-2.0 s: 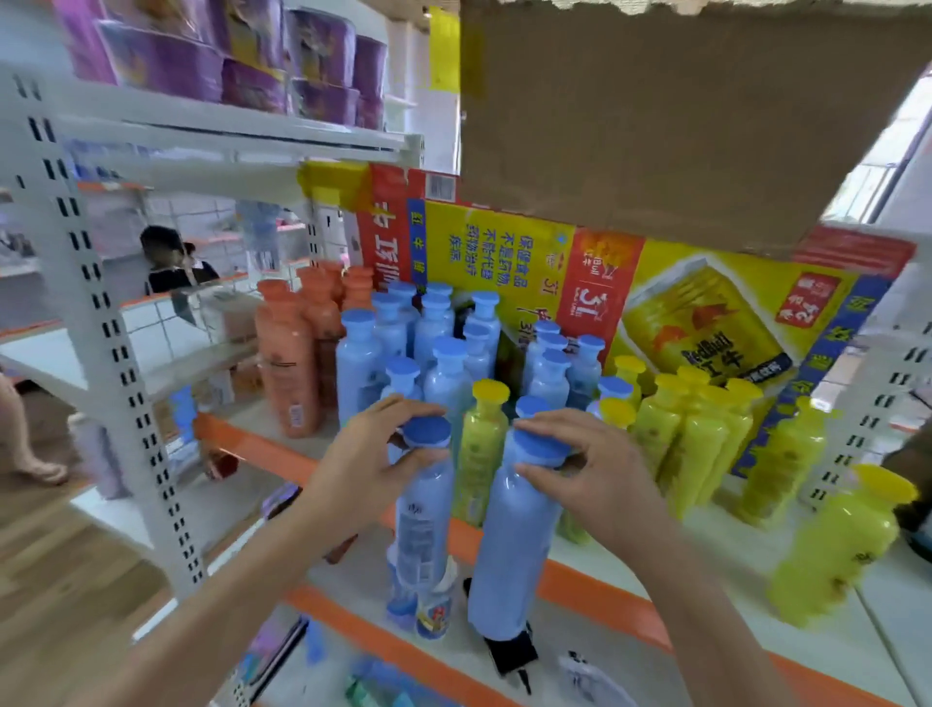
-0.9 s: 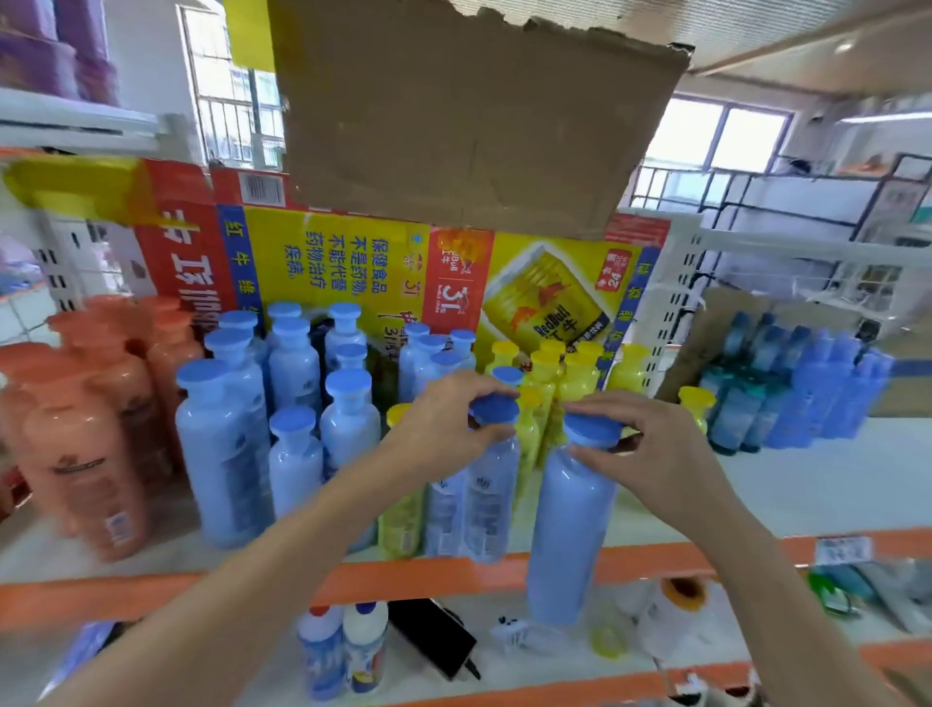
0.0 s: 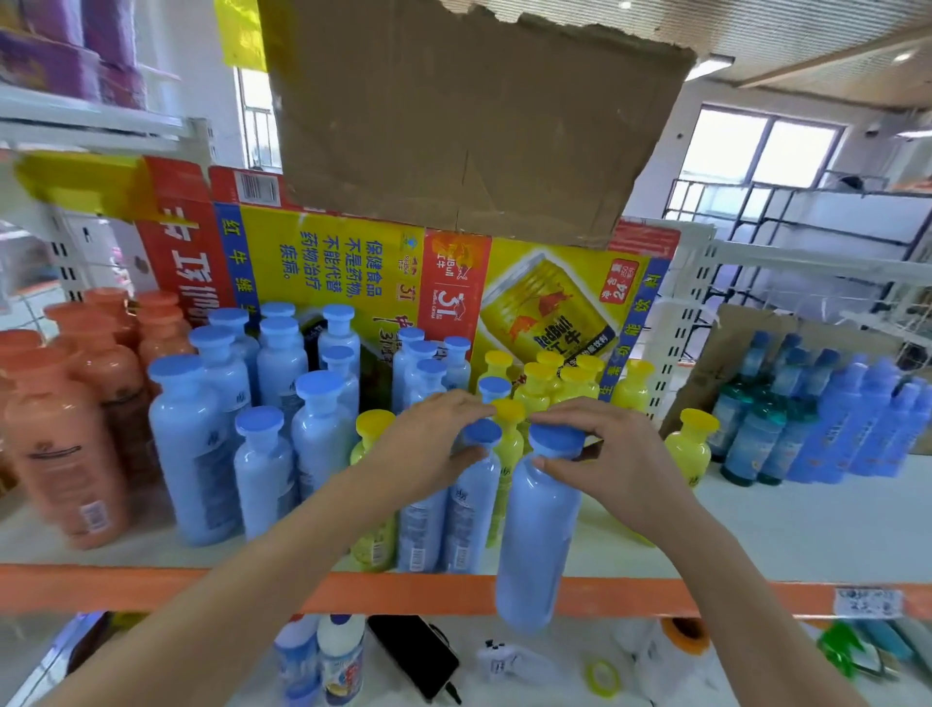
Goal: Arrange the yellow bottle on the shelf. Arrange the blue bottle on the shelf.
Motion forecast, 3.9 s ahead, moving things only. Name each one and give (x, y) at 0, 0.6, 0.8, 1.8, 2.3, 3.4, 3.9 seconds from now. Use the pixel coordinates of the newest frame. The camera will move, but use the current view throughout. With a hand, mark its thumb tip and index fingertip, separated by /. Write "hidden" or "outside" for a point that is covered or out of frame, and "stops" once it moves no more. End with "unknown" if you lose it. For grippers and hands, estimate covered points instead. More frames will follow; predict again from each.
large blue bottle: (537, 528) (254, 552) (99, 510) (109, 276) (195, 402) (228, 401) (228, 401)
left hand: (491, 442)/(499, 397) (218, 447)/(231, 392) (143, 441)/(159, 396) (188, 376)/(204, 334) (252, 394)/(229, 337) (242, 394)/(232, 381) (278, 438)/(295, 398)
right hand: (533, 460)/(523, 418) (329, 446)/(316, 400) (242, 395)/(241, 347) (213, 206)/(216, 162) (246, 364)/(241, 333) (315, 318)/(317, 308) (328, 373)/(317, 346)

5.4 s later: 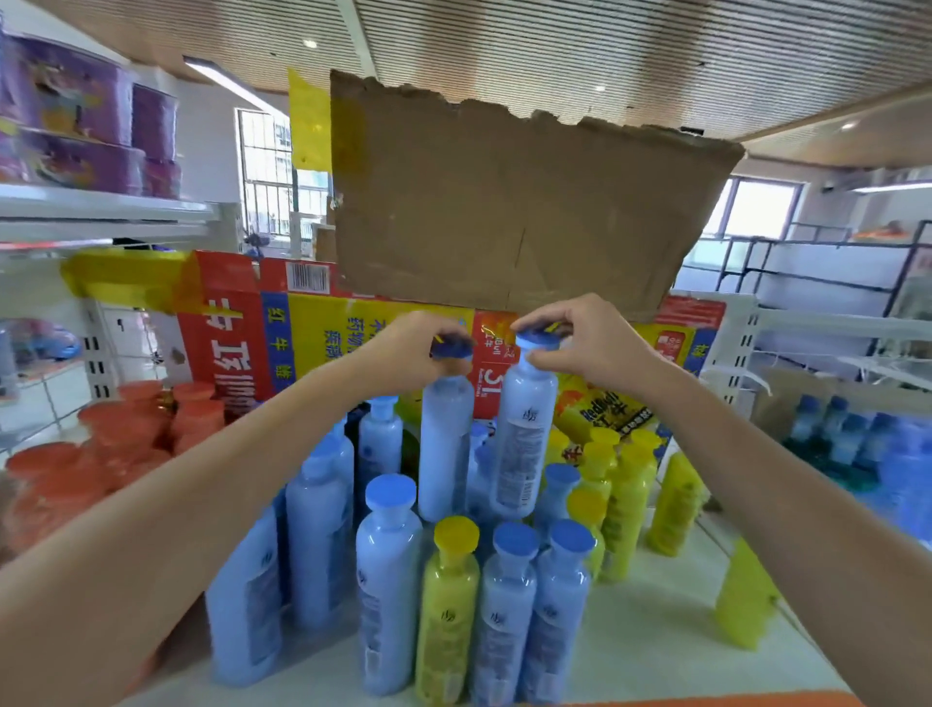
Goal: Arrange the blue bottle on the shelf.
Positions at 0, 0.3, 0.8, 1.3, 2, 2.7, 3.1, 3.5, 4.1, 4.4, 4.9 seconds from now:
small blue bottle: (446, 433) (458, 482) (470, 513) (471, 503) (480, 505) stops
small blue bottle: (523, 430) (520, 478) (518, 504) stops
yellow bottle: (447, 612) (447, 612) (447, 612) (447, 612) (447, 611) (471, 498) (549, 404) (659, 444) (684, 555) (680, 577) (680, 575)
yellow bottle: (587, 525) (587, 525) (587, 525) (587, 525) (588, 567) (632, 494) (679, 423) (750, 483) (748, 560) (723, 576) (715, 574)
left hand: (469, 363)/(475, 342) (480, 455)/(485, 428) (487, 502)/(490, 467) (495, 473)/(496, 451) (469, 551)/(494, 513) (494, 414)/(505, 387) (575, 294)/(579, 280) (682, 347)/(688, 330) (692, 485)/(685, 458) (676, 521)/(668, 487) (666, 517)/(653, 477)
right hand: (532, 355)/(507, 331) (518, 455)/(502, 426) (511, 499)/(498, 464) (531, 468)/(523, 452) (589, 517)/(555, 495) (608, 395)/(585, 373) (658, 324)/(634, 298) (718, 387)/(691, 364) (717, 488)/(691, 463) (693, 511)/(670, 484) (678, 507)/(661, 481)

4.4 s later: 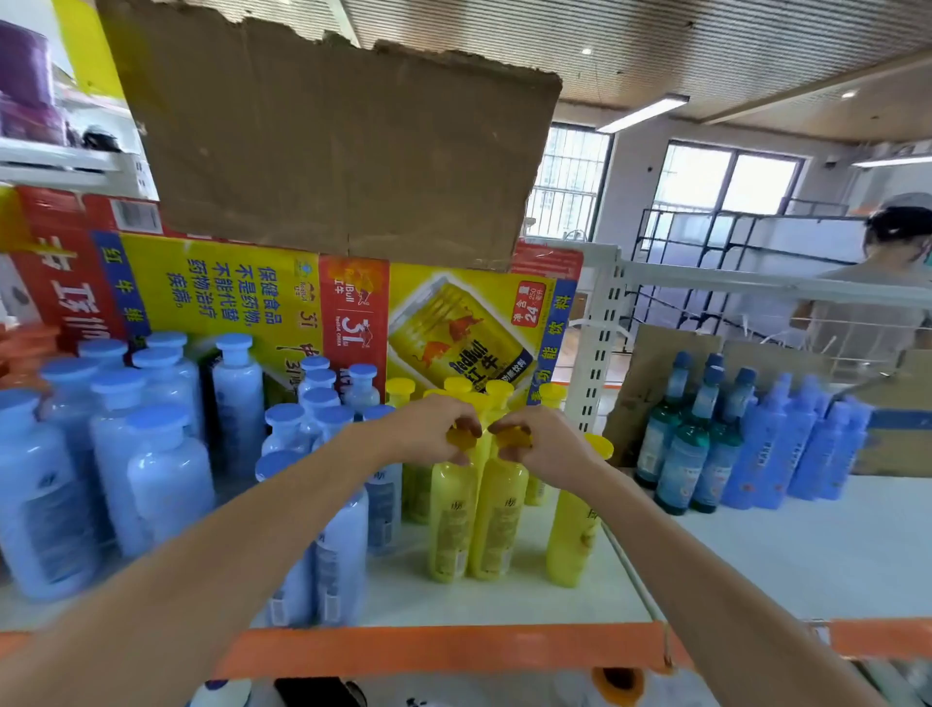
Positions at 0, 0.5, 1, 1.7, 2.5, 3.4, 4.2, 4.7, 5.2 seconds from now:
yellow bottle: (399, 394) (399, 394) (401, 415) (420, 410) (421, 411) (420, 387) stops
left hand: (474, 458)/(481, 428) (465, 455)/(472, 420) (410, 384)/(413, 364) (433, 377)/(440, 359) (436, 378)/(441, 364) (379, 411)/(379, 378) (299, 551)/(306, 480) (484, 522)/(487, 463) (553, 426)/(550, 390)
right hand: (497, 450)/(486, 425) (484, 447)/(479, 423) (449, 393)/(452, 367) (432, 406)/(436, 380) (437, 405)/(437, 379) (427, 406)/(422, 373) (378, 538)/(360, 472) (540, 536)/(528, 477) (585, 458)/(576, 413)

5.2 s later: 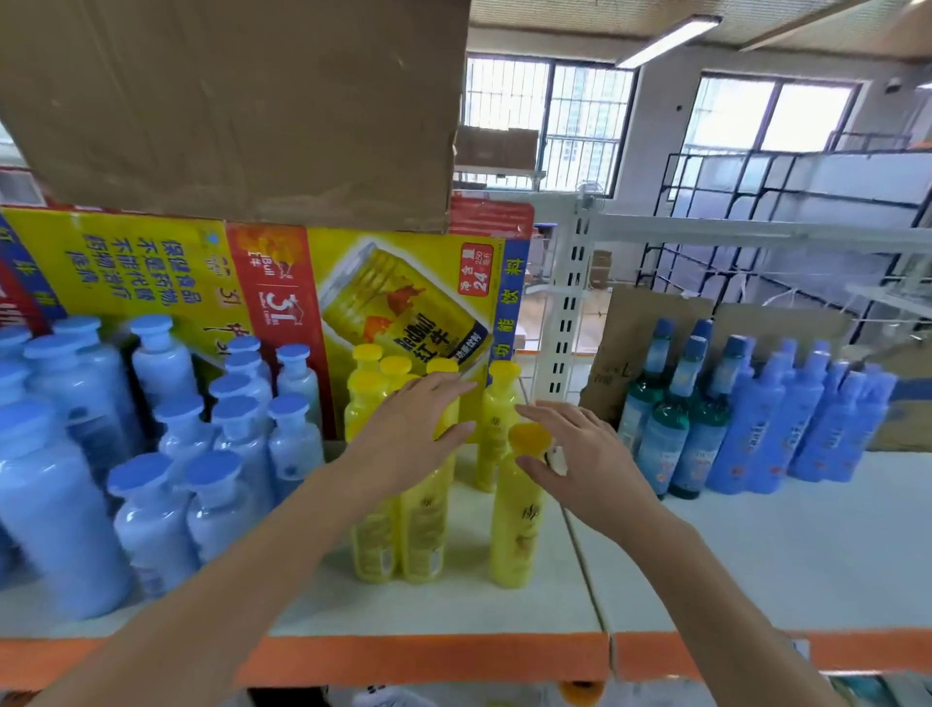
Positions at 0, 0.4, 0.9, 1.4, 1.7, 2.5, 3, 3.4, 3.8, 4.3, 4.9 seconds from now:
yellow bottle: (518, 506) (525, 491) (540, 433) (528, 413) (528, 412) (525, 419) (524, 419) (531, 411) stops
yellow bottle: (497, 426) (497, 426) (501, 423) (494, 412) (492, 412) (499, 400) (499, 398) (502, 397) (501, 398) (500, 392) (499, 389)
left hand: (477, 416)/(481, 373) (507, 386)/(506, 357) (526, 378)/(522, 360) (512, 372)/(524, 355) (511, 379)/(513, 355) (509, 374)/(522, 350) (510, 372)/(516, 349) (507, 369)/(520, 341) (505, 384)/(523, 348) stops
right hand: (514, 453)/(510, 399) (516, 438)/(513, 406) (537, 391)/(532, 363) (524, 373)/(525, 344) (521, 390)/(535, 351) (514, 445)/(524, 421) (513, 455)/(525, 425) (521, 431)/(528, 414) (522, 437)/(529, 419) (534, 431)/(527, 417) (512, 445)/(533, 423)

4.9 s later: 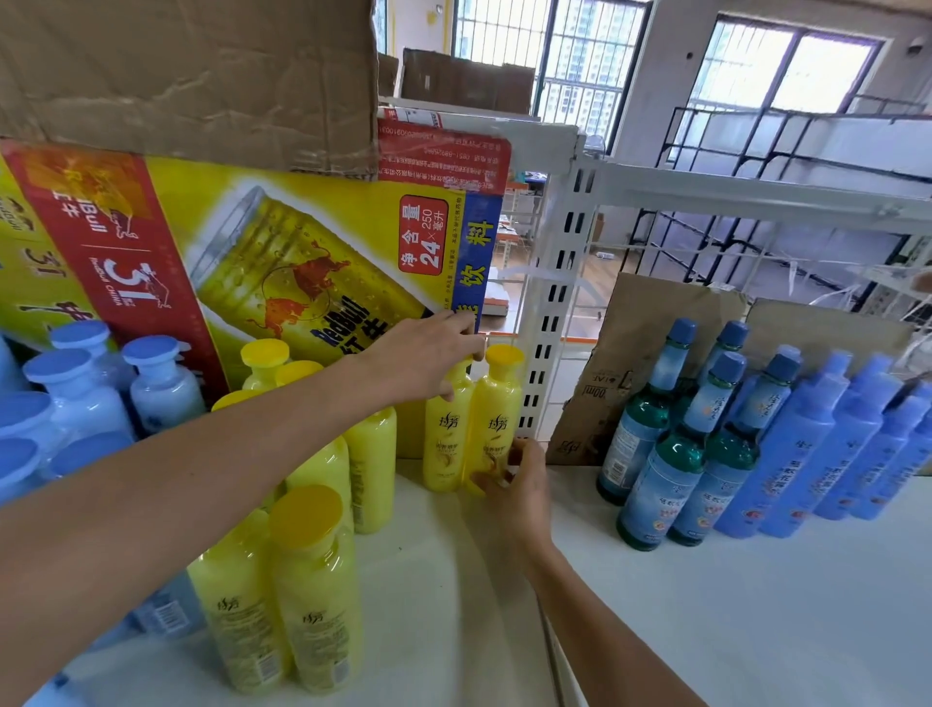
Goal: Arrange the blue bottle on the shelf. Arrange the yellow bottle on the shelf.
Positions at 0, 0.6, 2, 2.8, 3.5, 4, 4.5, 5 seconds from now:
yellow bottle: (494, 420) (492, 420) (487, 424) (490, 423) (504, 362) stops
yellow bottle: (446, 426) (445, 425) (444, 426) (457, 357) stops
yellow bottle: (323, 466) (323, 466) (323, 466) (323, 466) (308, 452) (315, 451) (424, 483) (448, 483)
yellow bottle: (370, 464) (370, 464) (370, 464) (370, 464) (372, 449) (387, 452) (487, 467) (498, 464)
left hand: (461, 394)/(485, 343) (462, 393)/(487, 340) (453, 379)/(480, 340) (443, 367)/(460, 331) (324, 432)/(336, 385) (337, 435)/(361, 391) (431, 419)/(464, 392) (466, 433)/(494, 405)
right hand: (472, 473)/(499, 444) (487, 449)/(516, 414) (488, 369)/(483, 334) (491, 366)/(491, 328) (367, 410)/(353, 354) (378, 411)/(370, 365) (478, 408)/(479, 363) (493, 422)/(500, 371)

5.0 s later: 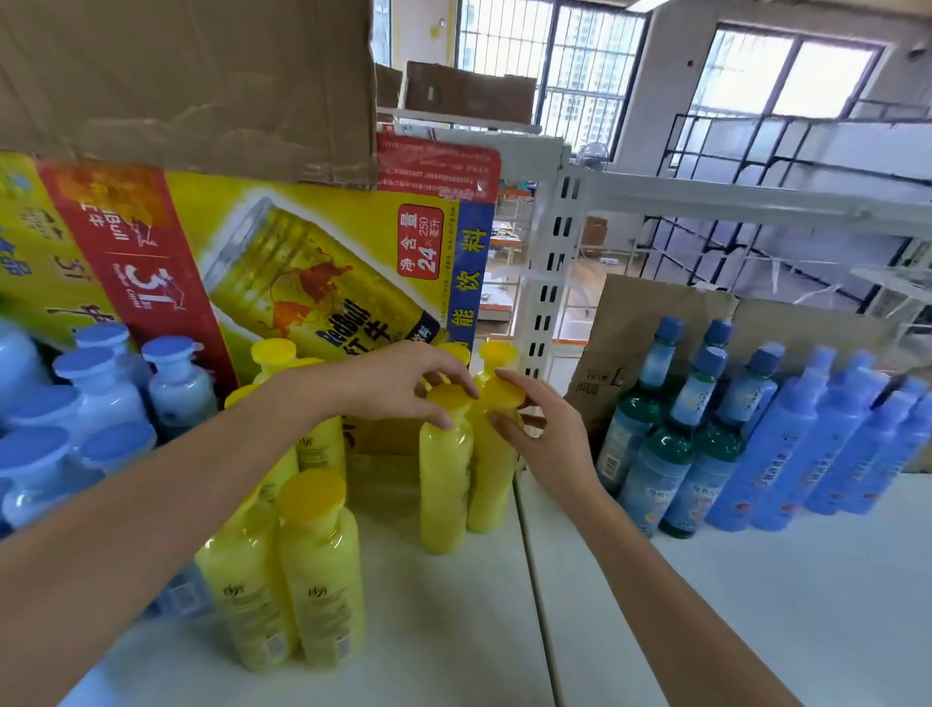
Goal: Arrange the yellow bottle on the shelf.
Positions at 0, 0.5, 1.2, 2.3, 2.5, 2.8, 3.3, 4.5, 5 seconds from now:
yellow bottle: (444, 471) (445, 464) (446, 458) (447, 447) (448, 447) (448, 446) (448, 444) (439, 444) (439, 444)
left hand: (461, 424)/(488, 398) (466, 415)/(489, 387) (470, 410)/(478, 381) (462, 403)/(481, 368) (460, 419)/(480, 374) (460, 408)/(478, 372) (462, 407)/(477, 371) (426, 372)/(439, 335) (256, 484)/(292, 440)
right hand: (488, 416)/(494, 367) (482, 474)/(497, 411) (473, 508)/(497, 451) (473, 502)/(494, 458) (472, 499)/(497, 451) (472, 498)/(497, 453) (464, 492)/(499, 450) (491, 495)/(514, 422) (314, 586)/(324, 459)

